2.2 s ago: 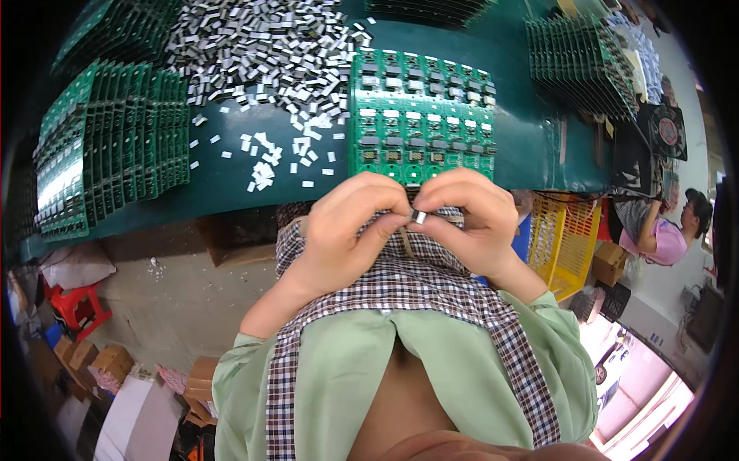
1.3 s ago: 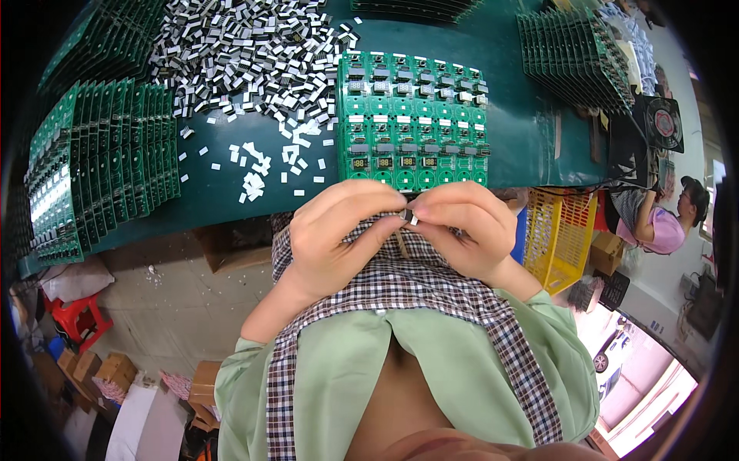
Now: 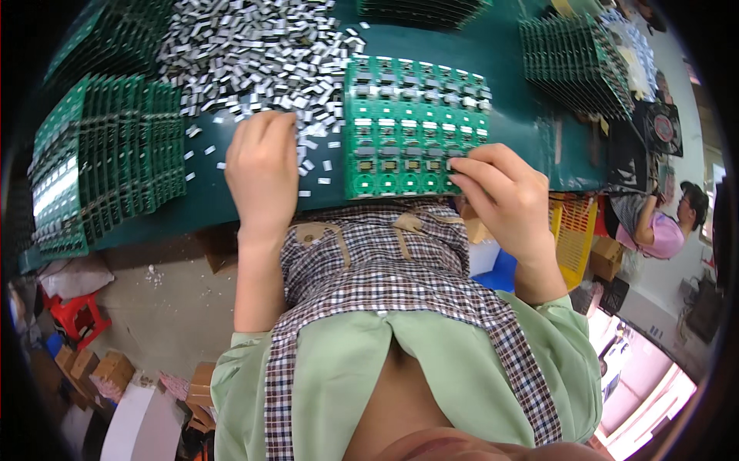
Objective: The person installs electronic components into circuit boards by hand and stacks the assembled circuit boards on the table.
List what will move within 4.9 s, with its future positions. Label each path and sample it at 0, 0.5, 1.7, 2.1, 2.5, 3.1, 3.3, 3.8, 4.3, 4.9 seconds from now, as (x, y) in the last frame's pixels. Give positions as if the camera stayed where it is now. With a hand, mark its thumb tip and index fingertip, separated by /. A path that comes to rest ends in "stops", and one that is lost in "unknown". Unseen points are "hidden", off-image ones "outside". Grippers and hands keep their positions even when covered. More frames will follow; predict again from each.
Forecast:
small black and white display component: hidden (347, 167) (413, 226) (427, 221) (422, 214) (466, 164) stops
small black and white display component: hidden hidden hidden hidden hidden hidden hidden (395, 197) (414, 205) (425, 250)
left hand: (291, 129)/(291, 116) (330, 175)/(328, 141) (400, 225)/(396, 214) (404, 226)/(417, 206) (398, 218)/(401, 211) (299, 123)/(298, 111) (299, 121)/(301, 108) (378, 201)/(376, 178) (403, 215)/(400, 201) (415, 253)/(422, 240)
right hand: (462, 174)/(461, 164) (425, 196)/(422, 167) (404, 231)/(411, 214) (423, 229)/(431, 213) (427, 214)/(438, 199) (476, 174)/(478, 163) (477, 174)/(477, 164) (429, 214)/(436, 190) (416, 220)/(423, 199) (428, 259)/(434, 243)

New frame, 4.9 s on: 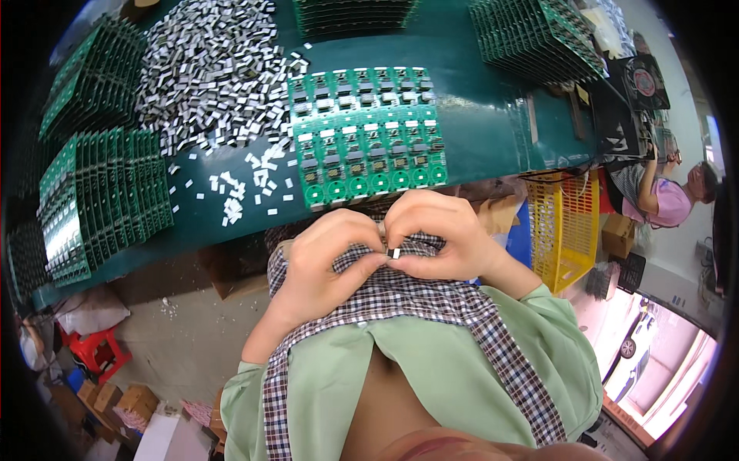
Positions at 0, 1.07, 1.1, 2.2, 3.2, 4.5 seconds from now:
small black and white display component: (394, 252) (434, 157) (434, 154) (426, 162) (426, 162) hidden
green circuit board panel: (366, 133) (366, 133) (366, 133) (363, 133) outside outside
left hand: (380, 256)/(381, 242) (235, 219)/(234, 211) (230, 218)/(228, 210) (325, 210)/(283, 140) (321, 1)/outside outside
right hand: (393, 261)/(393, 243) (456, 167)/(450, 156) (454, 168)/(448, 157) (433, 137)/(427, 113) outside outside

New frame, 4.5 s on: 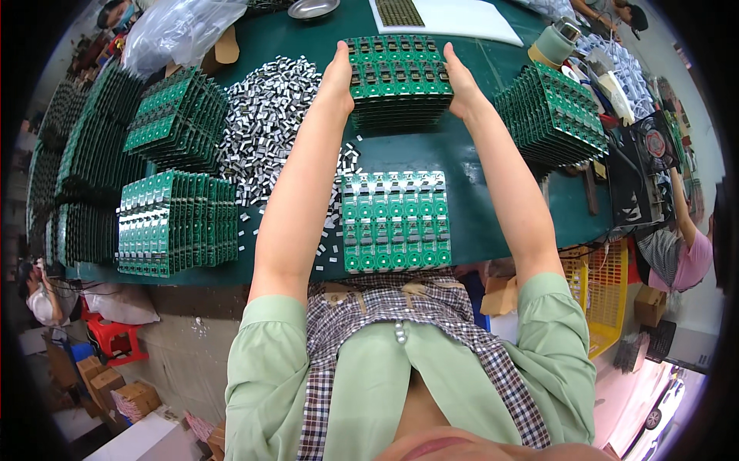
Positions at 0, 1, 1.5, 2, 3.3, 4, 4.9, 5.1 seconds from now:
green circuit board panel: (397, 66) (380, 86) stops
small black and white display component: hidden hidden (317, 187) (346, 236) (362, 202) (351, 196) (342, 198) (342, 198)
left hand: (341, 40)/(362, 46) (334, 186)/(336, 185) (316, 198)/(312, 185) (345, 246)/(340, 236) (327, 237)/(316, 226) (299, 224)/(292, 208) (351, 251)/(340, 218) (356, 252)/(349, 229)
right hand: (446, 45)/(417, 54) (493, 107)/(480, 95) (368, 210)/(354, 180) (358, 244)/(355, 228) (374, 214)/(369, 202) (368, 199)/(362, 192) (363, 262)/(350, 241) (369, 255)/(362, 235)

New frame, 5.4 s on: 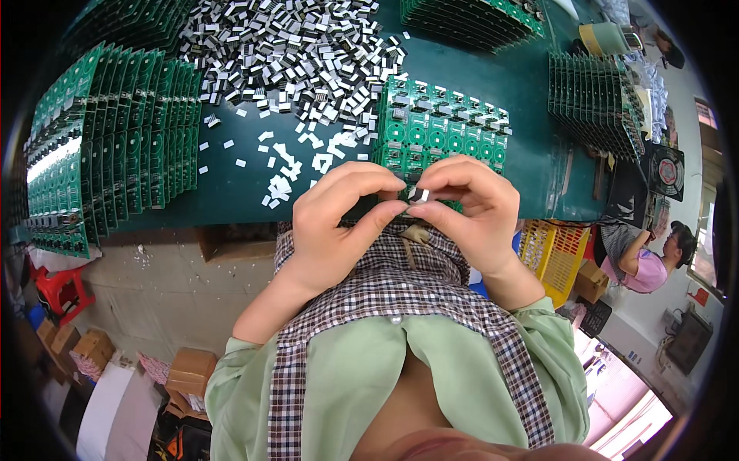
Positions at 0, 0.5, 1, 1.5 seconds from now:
small black and white display component: (418, 195) (406, 207) (411, 208) (429, 119)
left hand: (397, 202)/(395, 186) (396, 205)/(388, 195) (397, 209)/(394, 199) (341, 136)/(328, 120)
right hand: (416, 206)/(420, 174) (401, 219)/(407, 192) (407, 217)/(415, 196) (435, 135)/(438, 122)

